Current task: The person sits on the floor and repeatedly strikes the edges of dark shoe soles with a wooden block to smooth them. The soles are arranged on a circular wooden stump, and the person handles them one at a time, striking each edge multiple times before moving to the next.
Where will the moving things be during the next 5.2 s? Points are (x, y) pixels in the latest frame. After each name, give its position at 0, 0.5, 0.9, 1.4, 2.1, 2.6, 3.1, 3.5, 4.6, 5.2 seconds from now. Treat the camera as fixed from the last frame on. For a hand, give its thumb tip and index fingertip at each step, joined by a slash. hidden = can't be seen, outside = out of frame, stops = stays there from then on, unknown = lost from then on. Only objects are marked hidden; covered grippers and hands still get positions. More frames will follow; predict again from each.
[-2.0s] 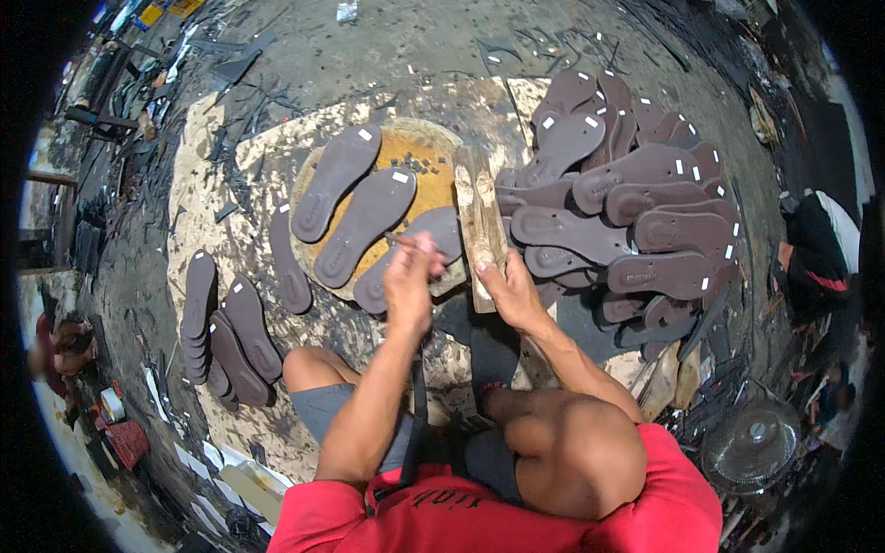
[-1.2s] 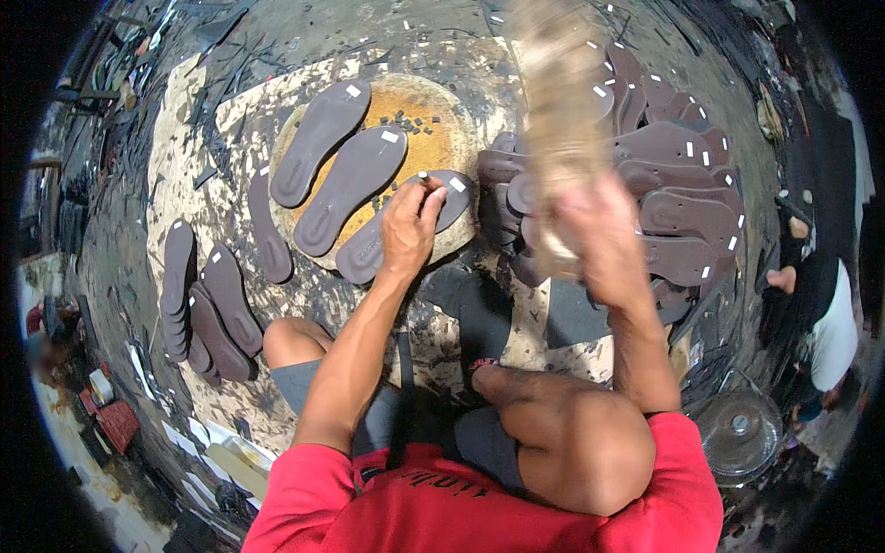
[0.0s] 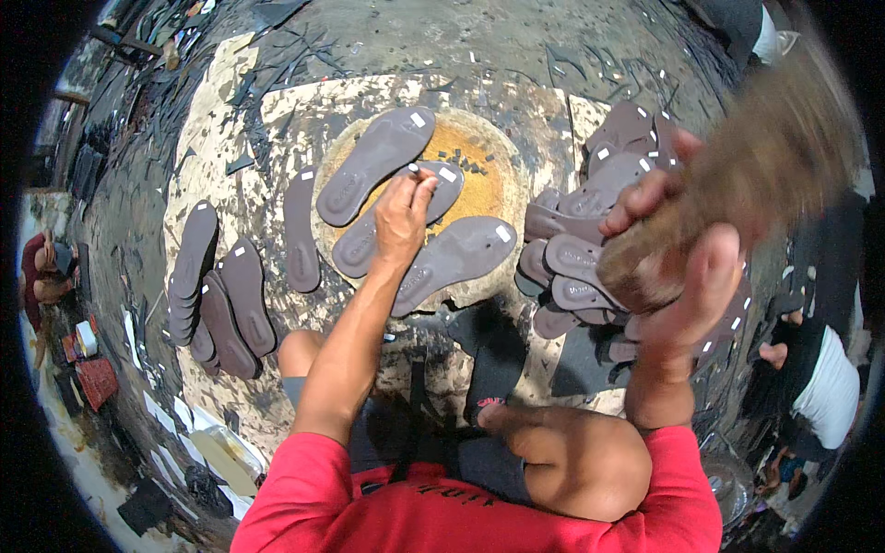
wooden block: (726, 187) (468, 215) (485, 193) (429, 142) (443, 132) (398, 162) (419, 163) (378, 190) (415, 230) (452, 192)
metal hole punch: (413, 171) (370, 166) (383, 120) (385, 134) (324, 169) (347, 168) (342, 181) (347, 188) (365, 211) (362, 226)
left hand: (430, 184)/(427, 181) (381, 158)/(392, 162) (395, 121)/(395, 127) (400, 152)/(403, 135) (331, 165)/(338, 170) (348, 174)/(344, 166) (352, 184)/(354, 182) (370, 199)/(363, 191) (365, 223)/(359, 214) (374, 233)/(375, 234)
right hand: (721, 220)/(658, 129) (482, 248)/(483, 250) (496, 217)/(486, 231) (446, 175)/(460, 168) (462, 153)/(457, 185) (410, 216)/(419, 217) (434, 186)/(425, 205) (408, 233)/(423, 212) (428, 261)/(435, 258) (475, 235)/(457, 245)

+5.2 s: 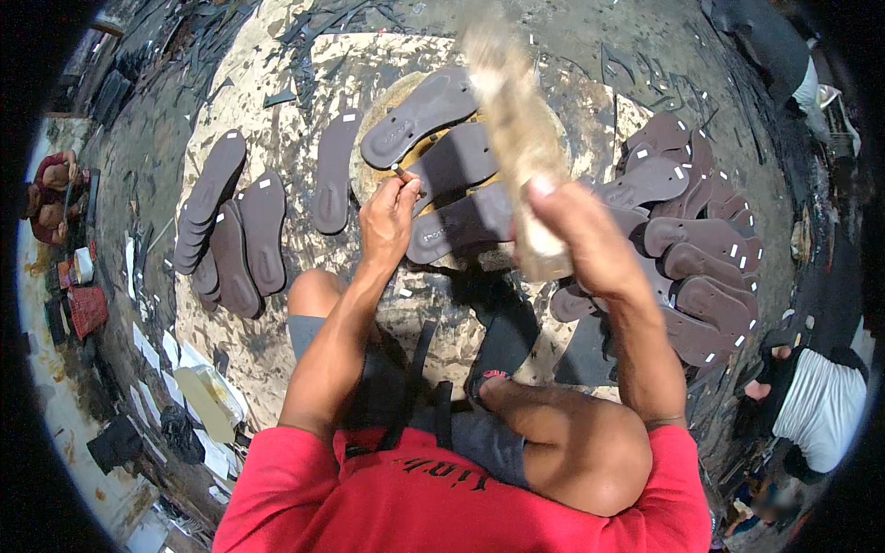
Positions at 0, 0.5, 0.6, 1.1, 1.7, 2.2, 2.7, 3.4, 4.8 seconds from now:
wooden block: (517, 145) (481, 218) (478, 218) (724, 191) (492, 243) (735, 282) (505, 246) (540, 185) (564, 183)
metal hole punch: (402, 174) (366, 165) (376, 169) (424, 190) (417, 201) (444, 219) hidden hidden (532, 233)
brown shoe sole: (419, 115) (419, 115) (419, 115) (419, 115) (419, 115) (419, 115) (419, 115) (445, 105) hidden
brown shoe sole: (452, 160) (452, 160) (452, 160) (452, 160) (452, 160) (452, 160) (452, 160) (456, 115) hidden
brown shoe sole: (467, 223) (467, 223) (467, 223) (467, 223) (467, 223) (467, 223) (467, 223) (440, 125) hidden
brown shoe sole: (333, 170) (333, 170) (333, 170) (333, 170) (333, 170) (333, 170) (333, 170) (333, 170) (263, 225)
left hand: (414, 183)/(413, 185) (379, 163)/(389, 165) (413, 183)/(420, 188) (437, 209)/(431, 204) (433, 207)/(434, 208) (452, 237)/(448, 228) (456, 238)/(446, 234) (405, 177)/(408, 134) (289, 256)/(258, 225)
right hand: (537, 187)/(509, 200) (498, 241)/(490, 248) (494, 251)/(481, 271) (696, 239)/(634, 175) (502, 282)/(496, 293) (665, 312)/(631, 242) (511, 288)/(521, 251) (520, 217)/(544, 191) (558, 214)/(557, 204)

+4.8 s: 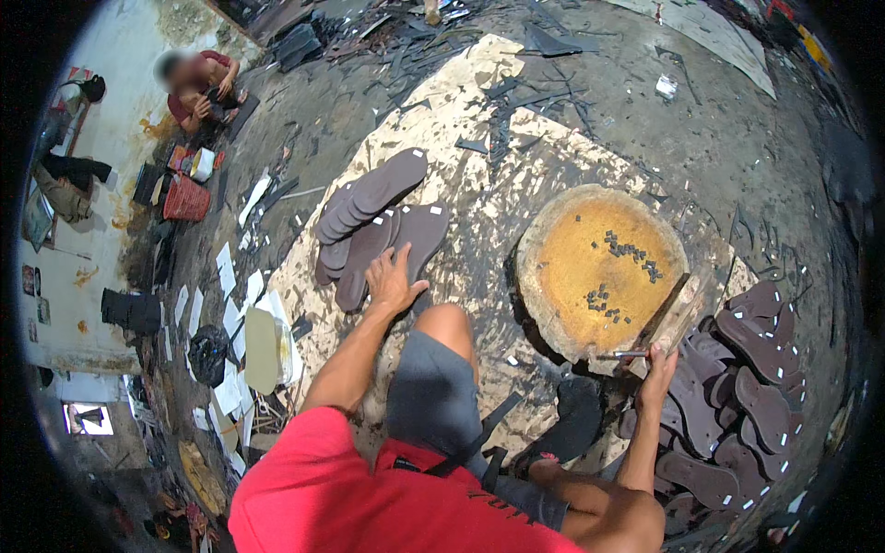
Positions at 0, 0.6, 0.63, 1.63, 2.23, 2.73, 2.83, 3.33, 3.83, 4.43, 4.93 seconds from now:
wooden block: (671, 321) (669, 324) (667, 323) (670, 334) (653, 338) (642, 356) (656, 352) (652, 358) (640, 361) (654, 294) (650, 309)
metal hole punch: (629, 354) hidden hidden hidden (608, 333) (621, 297) (622, 298) (632, 318) (624, 244) (616, 219) (609, 198)
brown shoe sole: (386, 182) (371, 190) (376, 187) (604, 328) (583, 331) stops
left hand: (421, 280)/(407, 239) (363, 229)/(366, 188) (363, 229)/(364, 188) (578, 366)/(598, 333) (619, 337)/(620, 332) (627, 308)/(624, 305) (626, 310)/(623, 305) (623, 330)/(627, 318) (630, 253)/(627, 252) (620, 274)/(631, 267) (617, 198)/(613, 203)
right hand: (656, 345)/(658, 337) (648, 350)/(654, 338) (647, 350)/(652, 338) (639, 365)/(672, 347) (631, 364)/(640, 352) (633, 377)/(623, 371) (651, 372)/(643, 361) (644, 388)/(635, 374) (635, 385)/(616, 383) (652, 331)/(644, 321) (651, 332)/(631, 335)

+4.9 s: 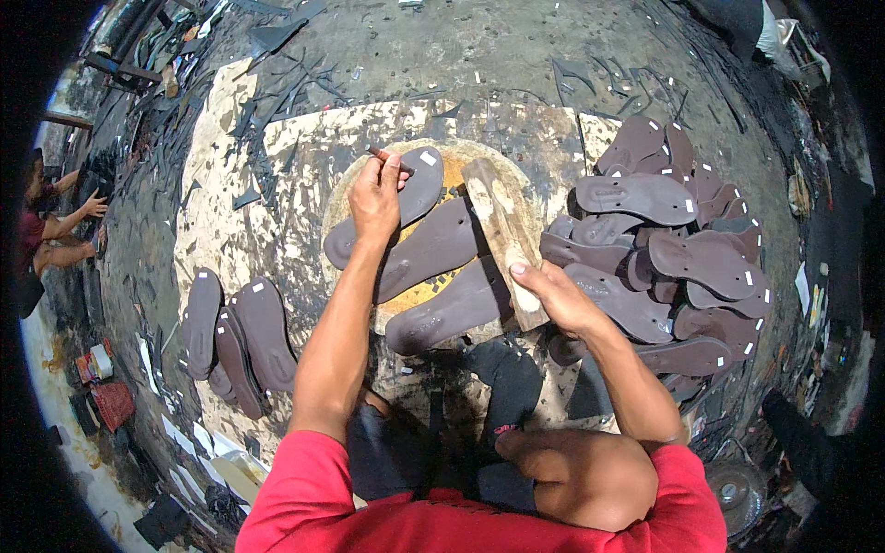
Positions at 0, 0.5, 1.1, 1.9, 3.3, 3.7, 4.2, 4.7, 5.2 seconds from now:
wooden block: (503, 241) (433, 185) (461, 187) (435, 224) (640, 226) (464, 273) (580, 249) (470, 294) (691, 322)
metal hole punch: (387, 159) (374, 167) (297, 222) (305, 240) (345, 275) (310, 290) (373, 316) (342, 307) (393, 336)
left hand: (394, 154)/(397, 159) (411, 178)/(412, 163) (344, 206)/(350, 205) (347, 209)/(355, 208) (390, 249)/(388, 243) (362, 245)/(368, 240) (403, 273)/(400, 268) (364, 246)/(370, 239) (413, 285)/(411, 279)
right hand: (517, 267)/(502, 275) (452, 223)/(469, 197) (479, 211)/(472, 240) (450, 246)/(448, 267) (598, 255)/(534, 209) (483, 301)/(481, 305) (573, 305)/(541, 276) (488, 318)/(481, 335) (651, 369)/(588, 271)

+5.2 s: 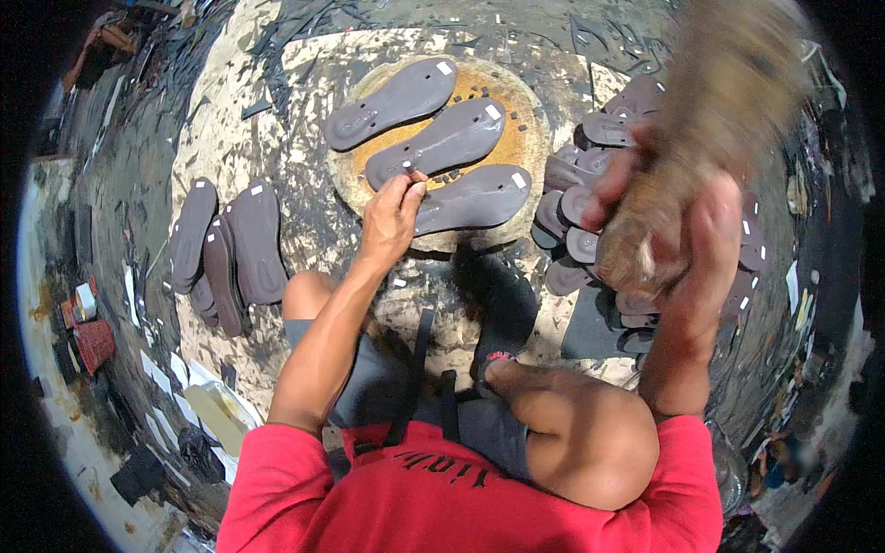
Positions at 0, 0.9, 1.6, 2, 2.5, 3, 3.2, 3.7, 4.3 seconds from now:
wooden block: (705, 145) (607, 183) (501, 192) (566, 171) (566, 173) (564, 171) (563, 166) (561, 186) (565, 189)
metal hole punch: (411, 170) (416, 197) (448, 209) (465, 216) (459, 200) stops
brown shoe sole: (467, 200) (467, 200) (467, 200) (480, 190) (474, 197) (444, 117) (405, 86) hidden hidden
brown shoe sole: (440, 142) (440, 142) (440, 142) (440, 142) (440, 142) (449, 101) (438, 93) hidden hidden
brown shoe sole: (391, 102) (391, 102) (391, 102) (391, 102) (391, 102) (410, 95) (425, 100) hidden hidden
left hand: (419, 186)/(416, 182) (424, 208)/(421, 203) (480, 282)/(479, 258) (448, 238)/(451, 184) (414, 254)/(441, 201) (398, 167)/(411, 121) (366, 137)/(371, 83) (486, 135)/(477, 77) (269, 278)/(232, 256)
right hand: (680, 163)/(606, 118) (617, 211)/(581, 209) (488, 259)/(505, 225) (532, 209)/(539, 193) (530, 207)/(536, 192) (521, 207)/(523, 194) (517, 202)/(534, 180) (543, 208)/(537, 203) (549, 235)/(554, 221)

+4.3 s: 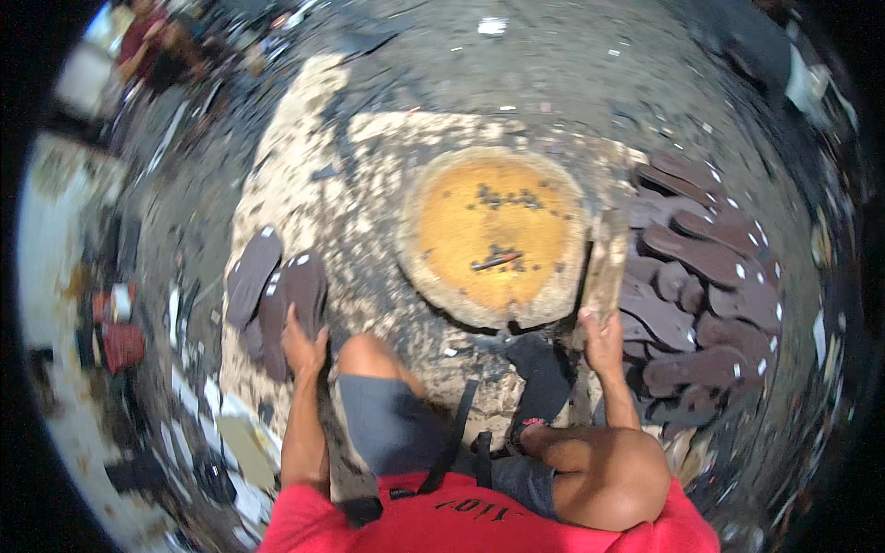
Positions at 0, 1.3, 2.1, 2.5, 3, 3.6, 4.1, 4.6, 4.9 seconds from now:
wooden block: (603, 274) (613, 299) (613, 299) (594, 308) (607, 311) (612, 290) (603, 286) (594, 293) (657, 198)
metal hole punch: (496, 261) (576, 302) (525, 297) (492, 270) (544, 255) (547, 254) (554, 273) (519, 187) (528, 188)
brown shoe sole: (304, 297) (520, 234) (525, 282) stops
left hand: (323, 332)/(290, 305) (490, 277)/(491, 240) (524, 296)/(527, 293) (489, 269)/(492, 264) (543, 260)/(537, 259) (547, 265)/(542, 261) (545, 281)/(547, 268) (524, 195)/(521, 200) (531, 203)/(525, 203)
right hand: (587, 315)/(592, 301) (581, 316)/(586, 308) (538, 321)/(534, 330) (560, 345)/(602, 320) (593, 332)/(580, 337) (602, 317)/(597, 300) (593, 325)/(578, 319) (591, 324)/(571, 327) (665, 244)/(642, 241)

